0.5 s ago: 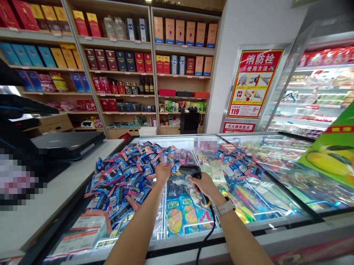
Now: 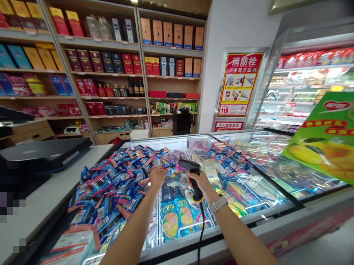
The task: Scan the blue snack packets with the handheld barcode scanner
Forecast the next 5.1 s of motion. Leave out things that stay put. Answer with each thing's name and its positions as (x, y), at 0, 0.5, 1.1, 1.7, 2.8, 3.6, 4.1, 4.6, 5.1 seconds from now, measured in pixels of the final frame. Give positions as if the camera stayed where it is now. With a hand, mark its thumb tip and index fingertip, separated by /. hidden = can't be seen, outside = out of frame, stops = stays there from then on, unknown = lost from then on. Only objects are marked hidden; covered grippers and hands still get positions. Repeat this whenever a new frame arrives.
black and yellow handheld barcode scanner: (191, 173) (225, 161) (214, 161) (142, 175) (185, 168) (182, 170) (199, 164) (226, 162) (201, 161)
blue snack packet: (170, 172) (213, 153) hidden hidden hidden hidden hidden hidden hidden
blue snack packet: hidden hidden hidden hidden (173, 162) (165, 166) (177, 164) (216, 152) hidden
left hand: (170, 167)/(169, 169) (210, 157)/(211, 155) (187, 150)/(189, 145) (117, 162)/(119, 159) (176, 165)/(171, 167) (162, 164)/(161, 169) (176, 164)/(173, 163) (213, 157)/(212, 153) (173, 155)/(175, 152)
right hand: (189, 172)/(190, 176) (225, 157)/(224, 158) (210, 158)/(210, 159) (138, 172)/(139, 173) (182, 163)/(182, 163) (181, 177)/(185, 180) (195, 161)/(194, 163) (225, 159)/(224, 159) (197, 158)/(198, 158)

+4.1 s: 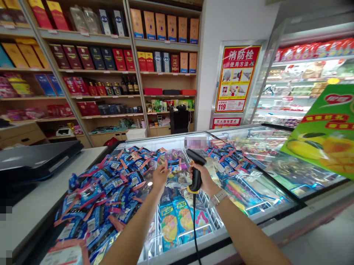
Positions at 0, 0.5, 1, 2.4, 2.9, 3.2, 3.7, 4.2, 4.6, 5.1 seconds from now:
black and yellow handheld barcode scanner: (196, 166) (225, 162) (199, 163) (168, 172) (180, 174) (186, 175) (235, 165) (230, 163) (202, 164) (171, 177)
blue snack packet: (174, 166) (214, 152) hidden hidden hidden hidden hidden hidden hidden hidden
blue snack packet: hidden hidden hidden (148, 164) (177, 160) (193, 159) (217, 156) hidden hidden hidden
left hand: (172, 167)/(170, 165) (212, 156)/(210, 152) (170, 157)/(172, 154) (147, 160)/(144, 163) unknown
right hand: (192, 164)/(192, 165) (223, 159)/(223, 159) (195, 159)/(196, 159) (162, 172)/(165, 176) unknown

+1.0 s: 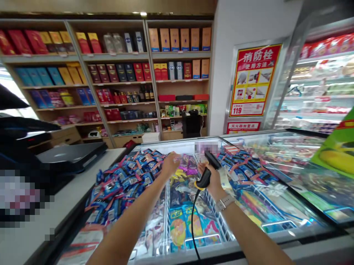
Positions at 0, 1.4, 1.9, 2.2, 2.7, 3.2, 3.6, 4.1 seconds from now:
black and yellow handheld barcode scanner: (209, 168) (177, 174) (189, 177) (195, 179) (249, 173) (243, 171) (212, 170) (180, 180)
blue snack packet: hidden (160, 166) (187, 164) (203, 163) (229, 162) hidden hidden hidden
left hand: (180, 160)/(182, 157) (159, 162)/(156, 165) unknown
right hand: (205, 164)/(205, 164) (172, 174)/(174, 178) unknown

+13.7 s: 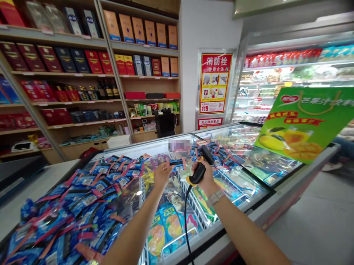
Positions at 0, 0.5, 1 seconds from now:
black and yellow handheld barcode scanner: (202, 163) (217, 164) (187, 164)
blue snack packet: (176, 163) (205, 153) hidden
left hand: (173, 166)/(173, 165) (202, 153)/(200, 152) (161, 159)/(163, 157)
right hand: (199, 161)/(198, 160) (216, 160)/(216, 162) (184, 161)/(185, 161)

